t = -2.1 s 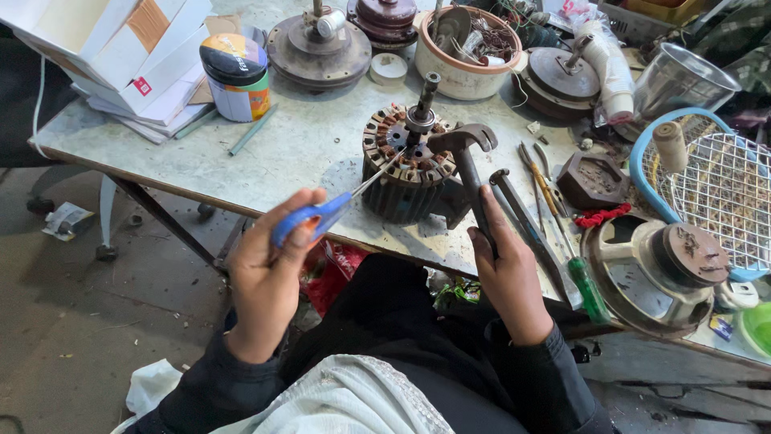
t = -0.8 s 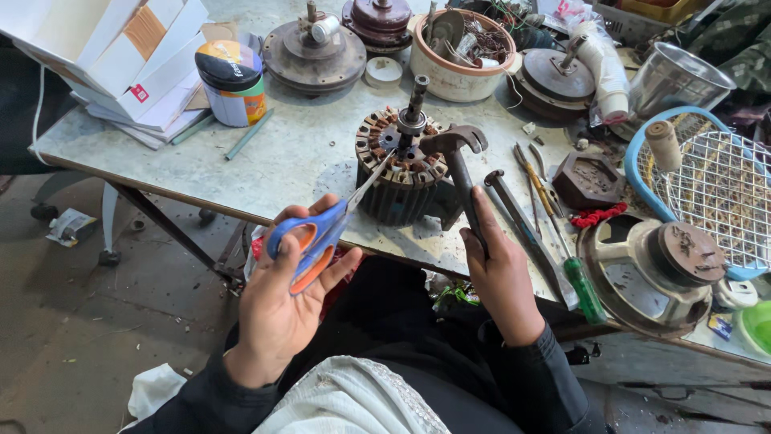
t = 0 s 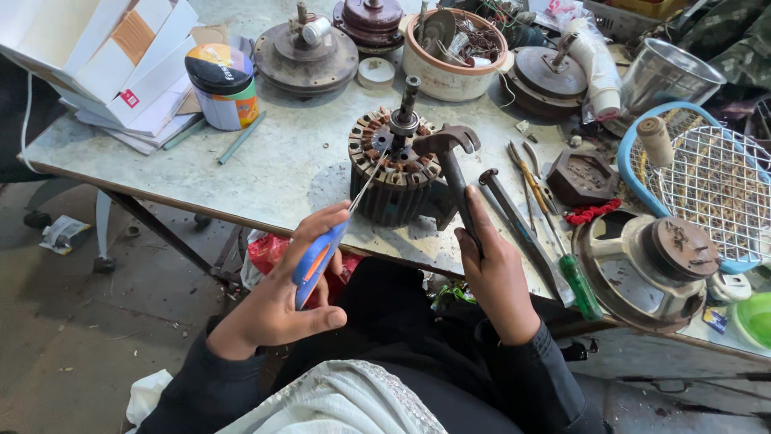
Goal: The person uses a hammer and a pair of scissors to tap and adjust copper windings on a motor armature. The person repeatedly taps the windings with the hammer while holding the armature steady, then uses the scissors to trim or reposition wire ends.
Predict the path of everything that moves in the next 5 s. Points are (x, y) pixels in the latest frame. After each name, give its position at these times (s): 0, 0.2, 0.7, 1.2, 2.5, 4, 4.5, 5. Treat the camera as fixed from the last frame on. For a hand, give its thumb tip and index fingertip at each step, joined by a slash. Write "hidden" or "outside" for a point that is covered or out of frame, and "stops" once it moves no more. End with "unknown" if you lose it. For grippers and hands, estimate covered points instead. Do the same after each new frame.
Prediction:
blue and orange scissors: (339, 227) (337, 222) (332, 223) (342, 224) (341, 225) (324, 213) stops
claw hammer: (455, 181) (452, 182) (453, 179) (448, 181) (421, 172) (492, 126) (567, 93) (614, 103)
left hand: (344, 318)/(343, 221) (328, 288)/(340, 224) (312, 289)/(306, 210) (324, 290)/(323, 227) (335, 283)/(333, 257) (247, 263)/(284, 246) (240, 258)/(277, 242) (226, 252)/(267, 237)
right hand: (457, 235)/(472, 188) (454, 237)/(469, 189) (457, 235)/(470, 187) (454, 236)/(466, 187) (439, 235)/(440, 178) (486, 221)/(493, 164) (516, 229)/(536, 158) (529, 208)/(546, 143)

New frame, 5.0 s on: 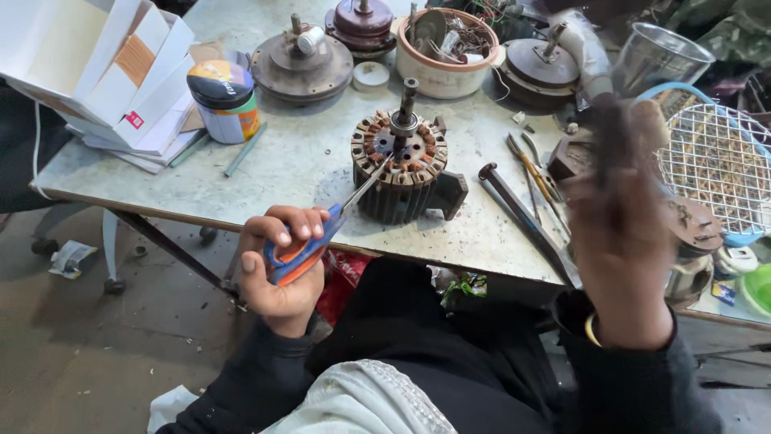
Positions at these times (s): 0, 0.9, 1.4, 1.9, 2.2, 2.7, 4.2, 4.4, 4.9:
blue and orange scissors: (333, 216) (334, 215) (339, 216) (341, 217) (340, 220) (350, 222) (351, 220) (341, 218) (336, 216)
claw hammer: (606, 84) (512, 142) (595, 108) (602, 123) (462, 149) (453, 158) (463, 166) (492, 139) (509, 113)
left hand: (246, 259)/(283, 242) (262, 267)/(289, 231) (274, 284)/(310, 246) (280, 278)/(309, 234) (304, 265)/(303, 212) (334, 258)/(312, 211) (342, 272)/(352, 210) (334, 265)/(333, 209) (323, 277)/(320, 215)
right hand: (533, 193)/(544, 128) (515, 221)/(537, 168) (569, 191)/(596, 138) (497, 219)/(495, 189) (490, 221)/(494, 169) (482, 226)/(481, 170) (473, 219)/(480, 169) (501, 216)/(520, 159) (512, 203)/(533, 137)

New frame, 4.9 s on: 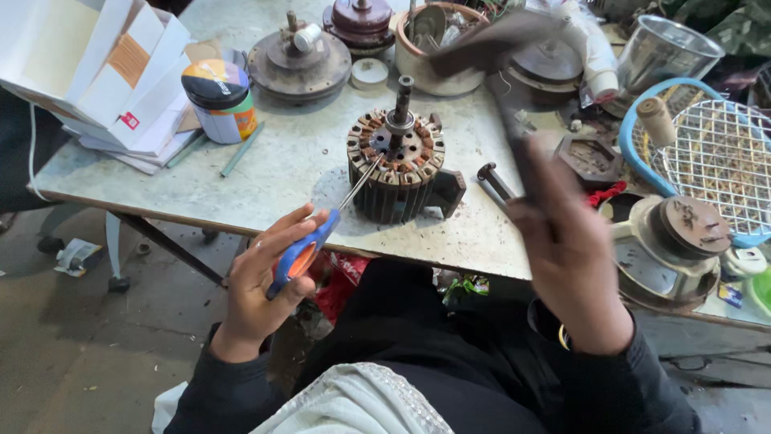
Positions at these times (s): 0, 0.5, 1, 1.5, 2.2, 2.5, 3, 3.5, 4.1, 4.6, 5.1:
blue and orange scissors: (329, 221) (326, 213) (311, 206) (304, 198) (318, 210) (318, 205) (317, 202) (323, 202) (311, 195) (313, 199) (327, 206)
claw hammer: (511, 115) (467, 147) (467, 171) (469, 178) (504, 122) (431, 165) (431, 163) (443, 163) (448, 166) stops
left hand: (314, 285)/(313, 219) (287, 275)/(302, 221) (218, 218)/(250, 211) (228, 199)/(253, 189) (254, 246)/(286, 218) (251, 242)/(286, 215) (242, 224)/(275, 205) (247, 228)/(278, 201) (236, 204)/(249, 192) (254, 216)/(269, 205) (263, 219)/(277, 202)
right hand: (512, 208)/(536, 140) (485, 213)/(487, 153) (492, 232)/(488, 174) (488, 239)/(489, 179) (514, 217)/(538, 151) (457, 230)/(454, 166) (467, 227)/(466, 169) (469, 227)/(467, 169) (467, 231)/(473, 173) stops

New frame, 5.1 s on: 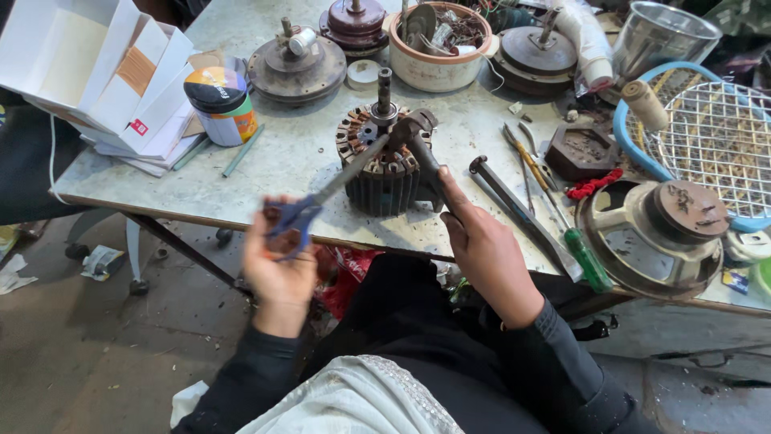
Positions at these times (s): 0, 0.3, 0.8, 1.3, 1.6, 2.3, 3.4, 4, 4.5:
blue and orange scissors: (313, 203) (242, 194) (298, 188) (285, 186) stops
claw hammer: (428, 163) (449, 172) (477, 200) (473, 198) stops
motor armature with copper windings: (382, 156) (382, 156) (382, 156) (378, 152) (376, 155) (387, 169) (380, 176) (386, 181) (394, 173)
left hand: (253, 216)/(265, 200) (196, 219)/(186, 197) (320, 230)/(307, 195) (384, 187)/(335, 96) (380, 191)/(341, 100) (388, 207)/(360, 124) (387, 217)/(340, 136) (384, 227)/(346, 142) (303, 248)/(280, 200)
right hand: (446, 223)/(446, 167) (456, 224)/(472, 173) (498, 248)/(502, 212) (495, 224)/(509, 202) (491, 224)/(506, 203) (486, 219)/(493, 197) (481, 223)/(490, 202) (484, 223)/(495, 202) (484, 216)/(495, 196)

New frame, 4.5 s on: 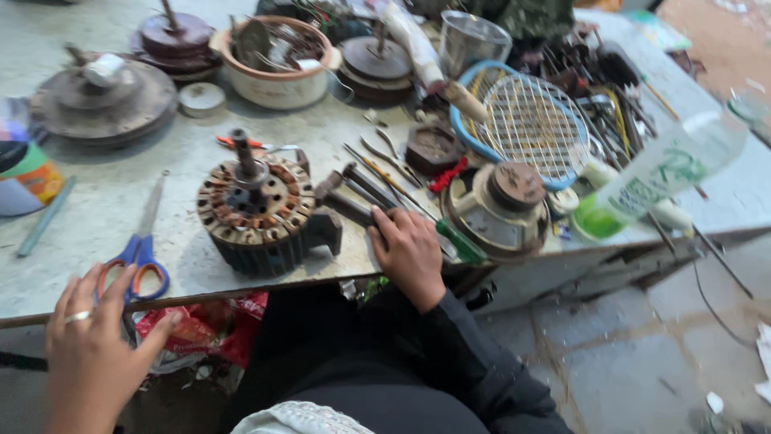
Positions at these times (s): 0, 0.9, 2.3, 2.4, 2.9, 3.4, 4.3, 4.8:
blue and orange scissors: (141, 241) (156, 259) (186, 261) (178, 265) (87, 278) (30, 353) (70, 409) (20, 433)
left hand: (174, 317)/(126, 270) (141, 315)/(125, 313) (194, 301)/(184, 286) (181, 296)/(172, 286) (2, 360)/(40, 317) (55, 431)/(106, 356) outside/(203, 388) (133, 433)/(151, 372)

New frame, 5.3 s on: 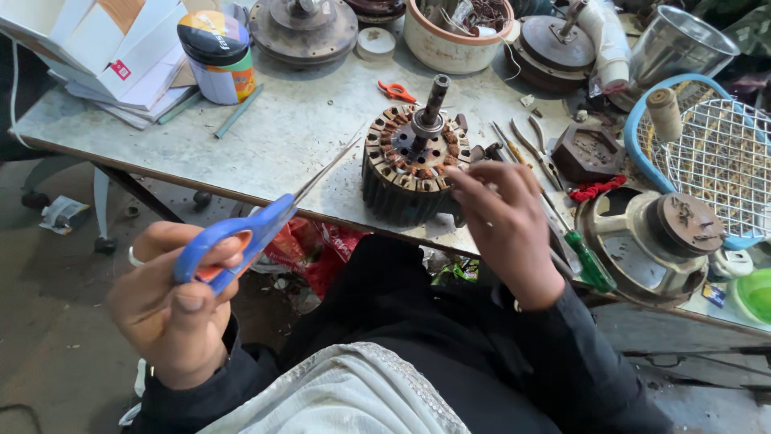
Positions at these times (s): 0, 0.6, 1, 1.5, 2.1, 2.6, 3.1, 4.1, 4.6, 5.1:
blue and orange scissors: (277, 213) (256, 215) (258, 216) (266, 216) (288, 228) (347, 243) (369, 253) (393, 262) (389, 254) (417, 247)
left hand: (196, 294)/(225, 249) (184, 296)/(215, 253) (186, 296)/(219, 250) (192, 300)/(223, 253) (202, 305)/(242, 259) (293, 317)/(313, 272) (357, 352)/(356, 318) (410, 373)/(412, 353) (397, 373)/(401, 344) (447, 359)/(461, 337)
right hand: (462, 197)/(453, 173) (437, 177)/(426, 162) (427, 197)/(427, 182) (432, 194)/(420, 180) (459, 211)/(472, 200) (486, 224)/(493, 214) (477, 224)/(485, 217) (478, 225)/(486, 222) (450, 222)/(462, 181) (445, 212)/(447, 170)

